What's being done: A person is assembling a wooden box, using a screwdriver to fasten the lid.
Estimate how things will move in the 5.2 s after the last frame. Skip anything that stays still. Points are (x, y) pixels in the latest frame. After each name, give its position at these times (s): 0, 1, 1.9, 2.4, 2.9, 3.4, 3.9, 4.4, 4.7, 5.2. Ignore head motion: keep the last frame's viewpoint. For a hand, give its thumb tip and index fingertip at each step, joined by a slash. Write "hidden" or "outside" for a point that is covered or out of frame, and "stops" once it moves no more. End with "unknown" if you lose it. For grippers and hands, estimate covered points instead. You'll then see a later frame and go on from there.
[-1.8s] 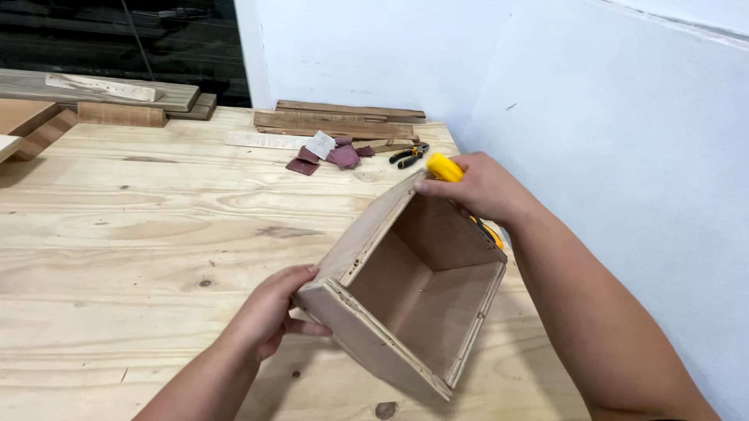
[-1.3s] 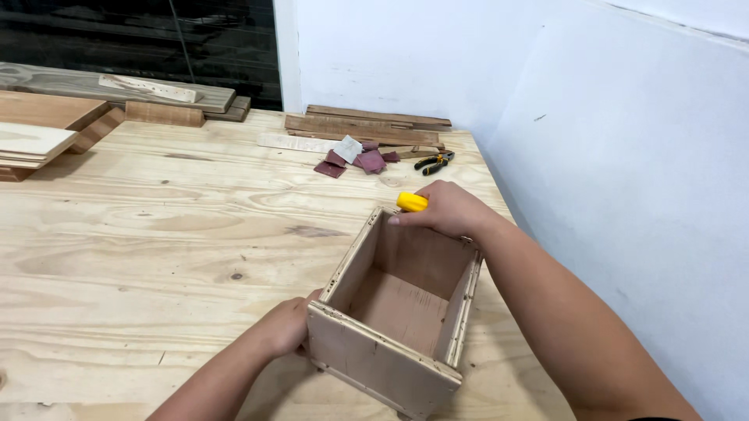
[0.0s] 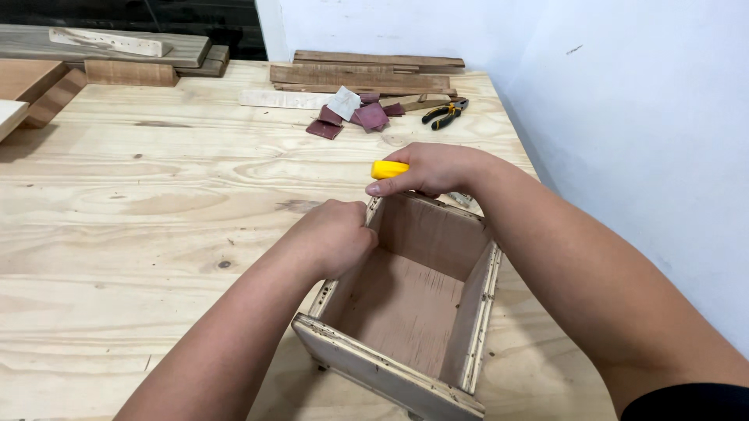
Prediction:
plywood box: (400, 306) (400, 316) (393, 314) (401, 320) (406, 303) (423, 302) (423, 297) (419, 288) (429, 316) (430, 322)
yellow-handled screwdriver: (396, 171) (412, 160) (369, 162) (378, 153) (526, 198) (510, 235) (520, 232) (577, 371) (546, 322) (545, 316)
left hand: (359, 233)/(356, 235) (382, 214)/(363, 188) (381, 260)/(366, 230) (385, 259)/(370, 232) (366, 225)/(374, 188) (369, 240)/(378, 190) (367, 230)/(370, 180) (365, 210)/(381, 207) (334, 238)/(360, 229) (337, 267)/(358, 255)
right hand: (370, 194)/(390, 192) (375, 202)/(370, 188) (322, 158)/(360, 192) (333, 157)/(365, 188) (471, 198)/(513, 213) (476, 245)/(509, 249) (485, 237)/(503, 249) (525, 375)/(530, 307) (542, 338)/(486, 290) (547, 328)/(495, 298)

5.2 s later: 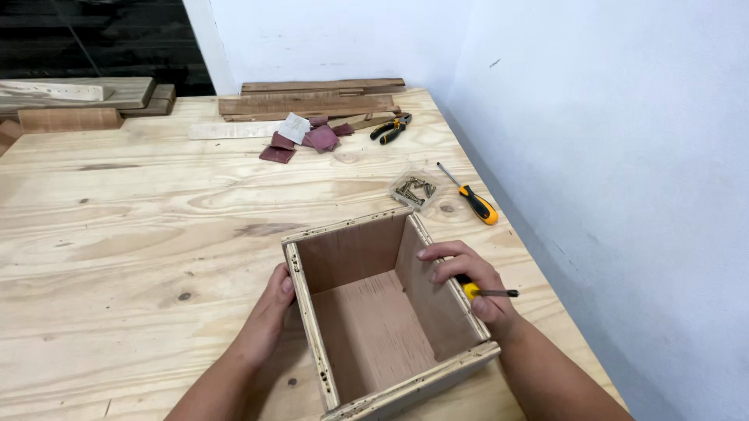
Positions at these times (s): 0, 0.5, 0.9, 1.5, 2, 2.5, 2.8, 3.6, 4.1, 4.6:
plywood box: (380, 313) (383, 319) (383, 319) (382, 319) (371, 320) (330, 333) (351, 312) (336, 318) (302, 330) (303, 301)
yellow-handled screwdriver: (475, 291) (530, 306) (513, 298) (540, 408) (515, 400) (462, 381) (480, 355) (452, 385) (472, 345) (469, 333)
left hand: (291, 278)/(314, 266) (284, 331)/(287, 260) (301, 375)/(312, 288) (300, 266)/(289, 236) (286, 272)/(295, 248) (226, 306)/(229, 277) (225, 273)/(262, 271) (213, 269)/(231, 255) (160, 294)/(194, 272) (326, 397)/(318, 348)
right hand: (475, 300)/(435, 283) (510, 301)/(493, 278) (485, 291)/(471, 283) (512, 418)/(488, 389) (490, 411)/(474, 360) (432, 384)/(429, 359) (440, 358)/(450, 331) (407, 402)/(416, 338) (444, 358)/(441, 329) (465, 340)/(457, 324)

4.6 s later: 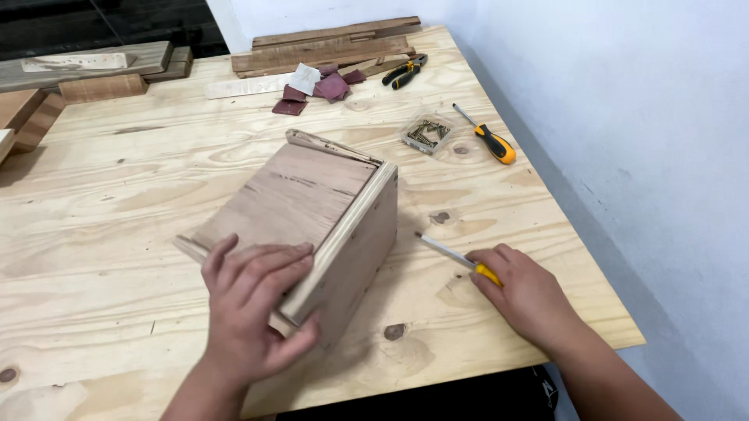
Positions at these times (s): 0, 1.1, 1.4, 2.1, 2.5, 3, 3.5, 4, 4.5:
plywood box: (307, 234) (362, 229) (374, 238) (361, 240) (345, 234) (339, 243) (342, 240) stops
yellow-handled screwdriver: (477, 268) (450, 127) (416, 131) (518, 206) (544, 221) (559, 162) (518, 269) (487, 229) (489, 196)
left hand: (323, 311)/(313, 267) (268, 260)/(316, 255) (300, 277)/(344, 329) (422, 289)/(414, 203) (329, 304)/(401, 228) (356, 307)/(392, 239) (357, 293)/(385, 235) (374, 288)/(388, 237) (367, 277)/(386, 237)
right hand: (473, 274)/(467, 260) (404, 159)/(451, 148) (387, 167)/(427, 150) (510, 223)/(513, 210) (536, 232)/(542, 216) (575, 200)/(580, 182) (487, 283)/(483, 280) (437, 226)/(453, 236) (457, 211)/(478, 211)

